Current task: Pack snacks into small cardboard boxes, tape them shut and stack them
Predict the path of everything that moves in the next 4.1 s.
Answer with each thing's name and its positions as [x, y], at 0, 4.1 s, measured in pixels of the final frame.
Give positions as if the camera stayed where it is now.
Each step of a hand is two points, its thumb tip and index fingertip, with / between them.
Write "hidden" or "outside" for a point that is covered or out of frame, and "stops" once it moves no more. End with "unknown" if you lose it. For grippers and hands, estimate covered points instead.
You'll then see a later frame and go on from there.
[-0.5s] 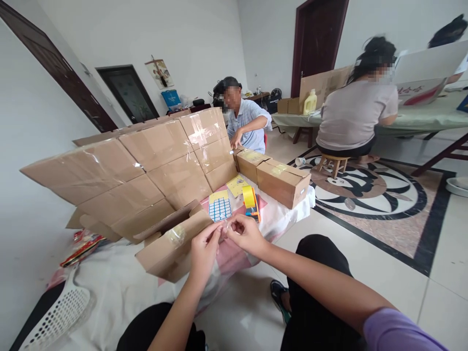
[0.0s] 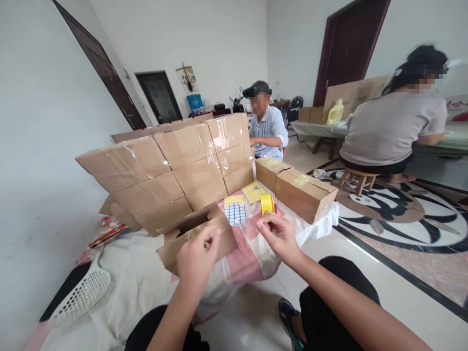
left hand: [215, 229]/[212, 222] [124, 218]/[121, 208]

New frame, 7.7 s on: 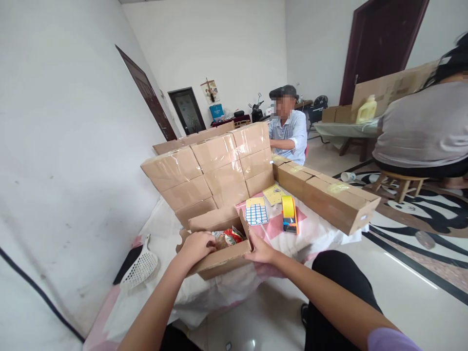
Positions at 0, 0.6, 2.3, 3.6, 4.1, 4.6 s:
small cardboard box: [218, 246] [215, 245] [224, 240] [220, 235] stops
tape dispenser with yellow roll: [289, 214] [289, 214] [284, 212] [285, 217] [282, 219] [308, 228]
strip of clear tape: hidden hidden hidden [284, 261] [276, 267] [259, 256]
left hand: [215, 245]/[214, 248] [203, 233]/[208, 231] [227, 248]/[224, 230] [285, 273]/[282, 284] [274, 273]/[274, 283] [249, 264]/[249, 276]
right hand: [239, 257]/[238, 225] [238, 252]/[231, 229] [277, 212]/[281, 207] [297, 205]/[288, 214] [295, 206]/[287, 215] [317, 200]/[311, 207]

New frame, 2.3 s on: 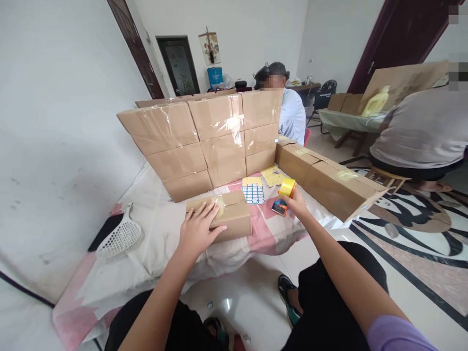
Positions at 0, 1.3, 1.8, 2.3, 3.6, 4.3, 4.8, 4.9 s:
tape dispenser with yellow roll: [284, 195] [289, 199] [287, 201] [319, 212] [281, 198] stops
strip of clear tape: hidden [286, 244] [277, 248] [261, 237] [252, 237] [221, 200] [221, 201] [217, 198]
left hand: [224, 225]/[221, 205] [287, 255]/[279, 264] [273, 254]/[270, 263] [246, 242]/[244, 253] [243, 256]/[240, 248] [211, 203]/[204, 182] [217, 216]/[213, 199] [214, 217]/[211, 197]
right hand: [279, 194]/[283, 190] [310, 188]/[296, 196] [309, 189]/[295, 197] [342, 185]/[332, 192] [271, 223]/[267, 227] [225, 194]/[228, 200] [220, 188]/[219, 191] [218, 189]/[218, 192]

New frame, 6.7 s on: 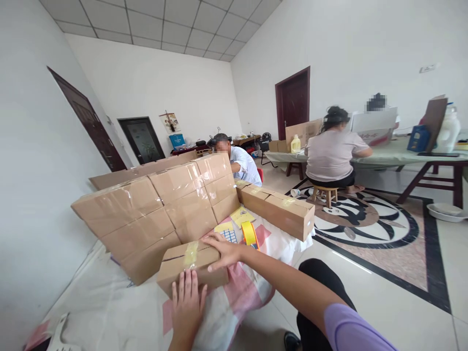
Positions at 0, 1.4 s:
small cardboard box: [193, 269] [327, 229]
strip of clear tape: [191, 254] [324, 218]
left hand: [202, 287]/[193, 269] [207, 296]/[215, 287]
right hand: [208, 275]/[201, 241] [344, 247]/[348, 223]

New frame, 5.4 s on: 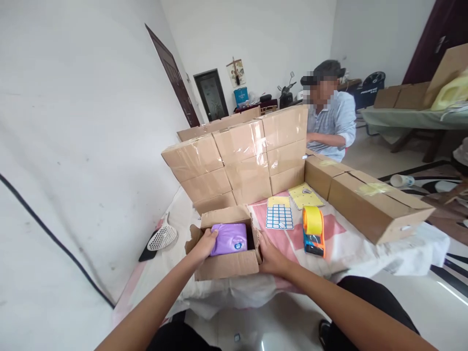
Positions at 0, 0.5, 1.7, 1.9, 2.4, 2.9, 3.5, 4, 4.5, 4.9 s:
tape dispenser with yellow roll: [313, 230] [313, 230] [313, 230] [313, 230] [308, 232] [310, 227] [320, 226] [344, 239] [318, 232] [320, 229]
strip of clear tape: hidden hidden hidden hidden hidden hidden [317, 261] [307, 258] [280, 258] [266, 273]
left hand: [215, 229]/[221, 231] [199, 235]/[201, 232] [240, 253]/[236, 234] [238, 251]/[234, 235] [285, 266]/[288, 262] [313, 246]/[315, 247] [324, 269]/[321, 272] [302, 274]/[307, 284] [281, 259]/[281, 253] [263, 265]/[266, 258]
right hand: [252, 269]/[253, 227] [254, 265]/[255, 226] [284, 221]/[284, 206] [322, 214]/[332, 205] [309, 224]/[308, 222] [325, 219]/[313, 224] [343, 211]/[323, 217] [366, 211]/[350, 218] [318, 213]/[320, 211] [267, 266]/[267, 269]

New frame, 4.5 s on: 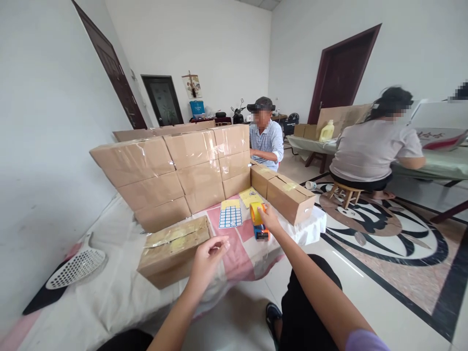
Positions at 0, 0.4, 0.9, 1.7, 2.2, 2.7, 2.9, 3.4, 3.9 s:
small cardboard box with tape patches: [175, 252] [175, 252] [175, 252] [181, 249] [228, 233] [337, 232] [323, 224] [312, 217] [311, 216]
strip of clear tape: [227, 244] [215, 258] [161, 232] [181, 240] [229, 222] [343, 220] [329, 213] [317, 206] [316, 204]
left hand: [228, 243]/[229, 240] [212, 252]/[216, 247] [140, 243]/[148, 236] [174, 253]/[178, 256] [161, 253]/[162, 242] [186, 247]/[192, 242] [192, 242]/[196, 235] [193, 241]/[197, 237] [182, 243]/[188, 238]
right hand: [257, 205]/[259, 205] [215, 249]/[215, 253] [176, 227]/[177, 230] [199, 239]/[200, 219] [256, 259]/[262, 218] [357, 257]/[377, 236] [337, 242]/[356, 224] [322, 233]/[340, 214] [324, 234]/[340, 214]

